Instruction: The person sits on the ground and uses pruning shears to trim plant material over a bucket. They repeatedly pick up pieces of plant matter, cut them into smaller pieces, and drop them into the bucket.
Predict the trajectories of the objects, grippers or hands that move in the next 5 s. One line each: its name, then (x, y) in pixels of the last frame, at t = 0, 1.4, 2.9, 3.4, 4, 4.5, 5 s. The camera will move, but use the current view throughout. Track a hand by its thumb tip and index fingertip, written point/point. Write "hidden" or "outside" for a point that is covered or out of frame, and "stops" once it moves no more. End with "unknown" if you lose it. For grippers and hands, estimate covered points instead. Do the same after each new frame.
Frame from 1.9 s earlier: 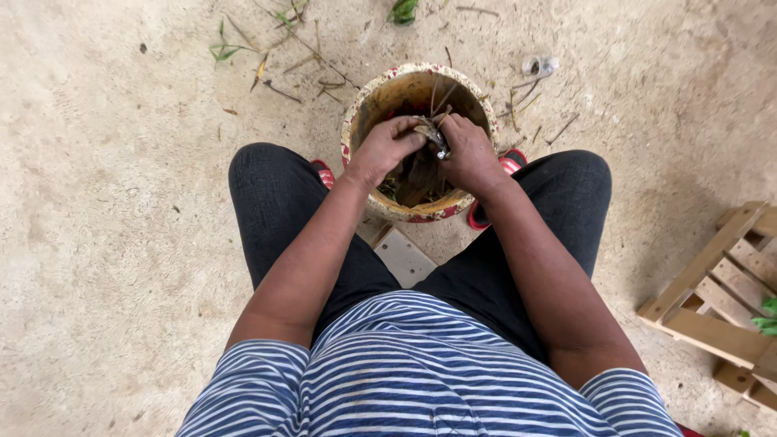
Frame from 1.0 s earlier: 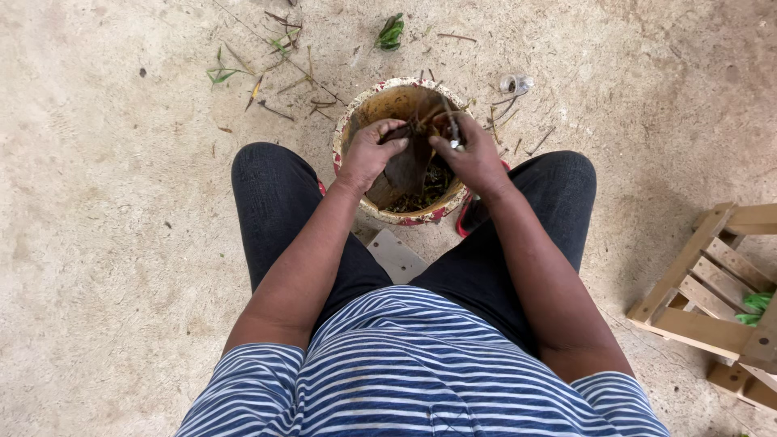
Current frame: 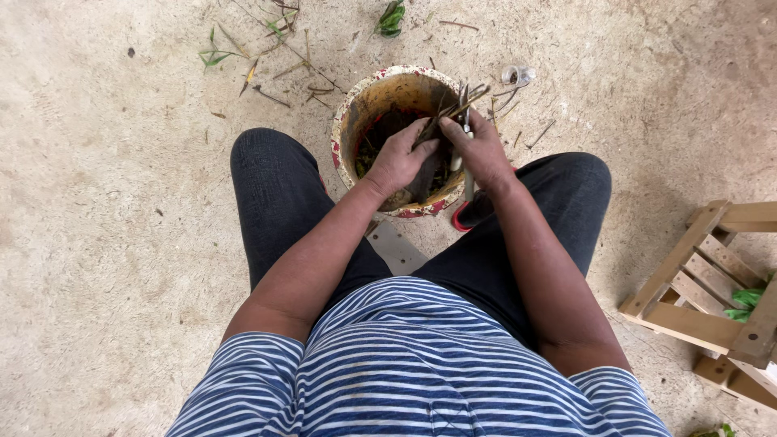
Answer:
pruning shears with pale handles: (466, 131) (462, 157) (446, 136) (438, 123) (435, 99) (441, 178) (441, 151)
bunch of dried brown leaves: (427, 164) (425, 166) (415, 154) (416, 136) (374, 124) (382, 149) (380, 160)
left hand: (436, 143)/(437, 122) (446, 150)/(441, 141) (422, 126)/(418, 116) (422, 118)/(421, 96) (371, 109)/(376, 105) (377, 124)/(382, 126) (374, 136)/(378, 137)
right hand: (444, 124)/(444, 125) (441, 171)/(460, 138) (427, 140)/(432, 126) (423, 123)/(417, 121) (419, 102)/(411, 94) (431, 187)/(435, 179) (422, 151)/(431, 158)

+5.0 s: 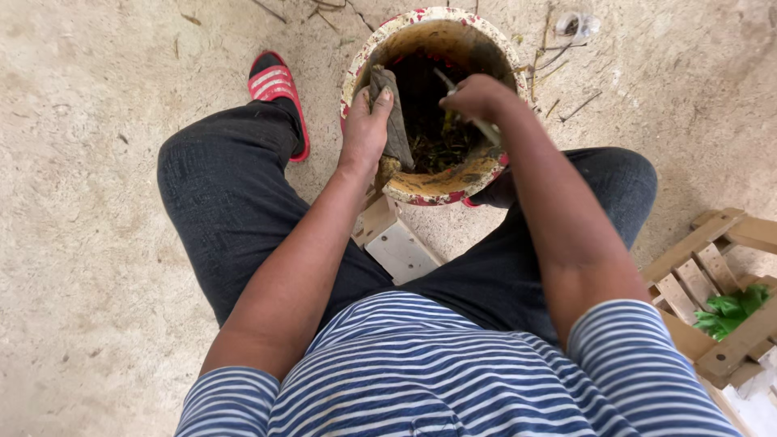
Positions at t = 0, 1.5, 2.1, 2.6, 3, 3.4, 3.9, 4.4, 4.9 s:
pruning shears with pale handles: (467, 107) (506, 120) (552, 103) (513, 107) (516, 118) (488, 154) (494, 151) (519, 140) (532, 131)
bunch of dried brown leaves: (392, 121) (407, 88) (430, 118) (460, 129) (438, 119) (421, 125) (432, 133) (443, 133) (433, 122)
yellow-green spotted leaf: (450, 119) (459, 116) (504, 153) (489, 180) (476, 169) (454, 167) (469, 175) (486, 165) (493, 173)
left hand: (388, 90)/(392, 89) (400, 50)/(406, 42) (447, 98)/(450, 65) (472, 139)/(480, 82) (460, 120)/(456, 91) (442, 130)/(445, 107) (457, 140)/(465, 114) (472, 127)/(472, 102) (448, 80)/(461, 58)
right hand: (443, 105)/(453, 112) (474, 110)/(491, 82) (532, 92)/(538, 97) (488, 92)/(486, 91) (487, 106)/(485, 98) (460, 161)/(478, 136) (480, 153)/(487, 142) (495, 129)/(503, 122) (505, 126)/(509, 93)

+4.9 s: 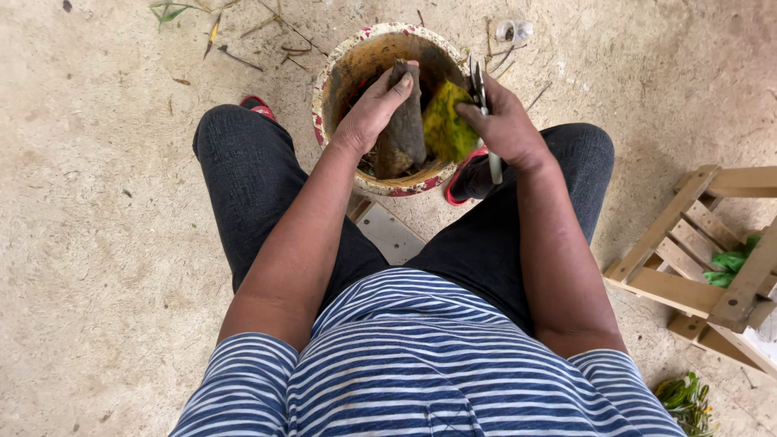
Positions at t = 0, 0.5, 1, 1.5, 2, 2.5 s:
pruning shears with pale handles: (483, 109) (461, 102) (458, 105) (449, 108) (445, 101) (450, 98)
bunch of dried brown leaves: (403, 121) (399, 114) (420, 129) (417, 124) stops
yellow-green spotted leaf: (448, 121) (444, 94) (434, 76) hidden hidden hidden
left hand: (408, 81)/(418, 67) (410, 81)/(397, 70) (428, 88)/(434, 71) (414, 82)/(414, 77) (416, 82)/(417, 67) (430, 77)/(437, 81)
right hand: (460, 108)/(459, 83) (450, 96)/(455, 82) (436, 100)/(429, 85) (419, 107)/(435, 81) (420, 95)/(431, 88) (429, 94)/(426, 95)

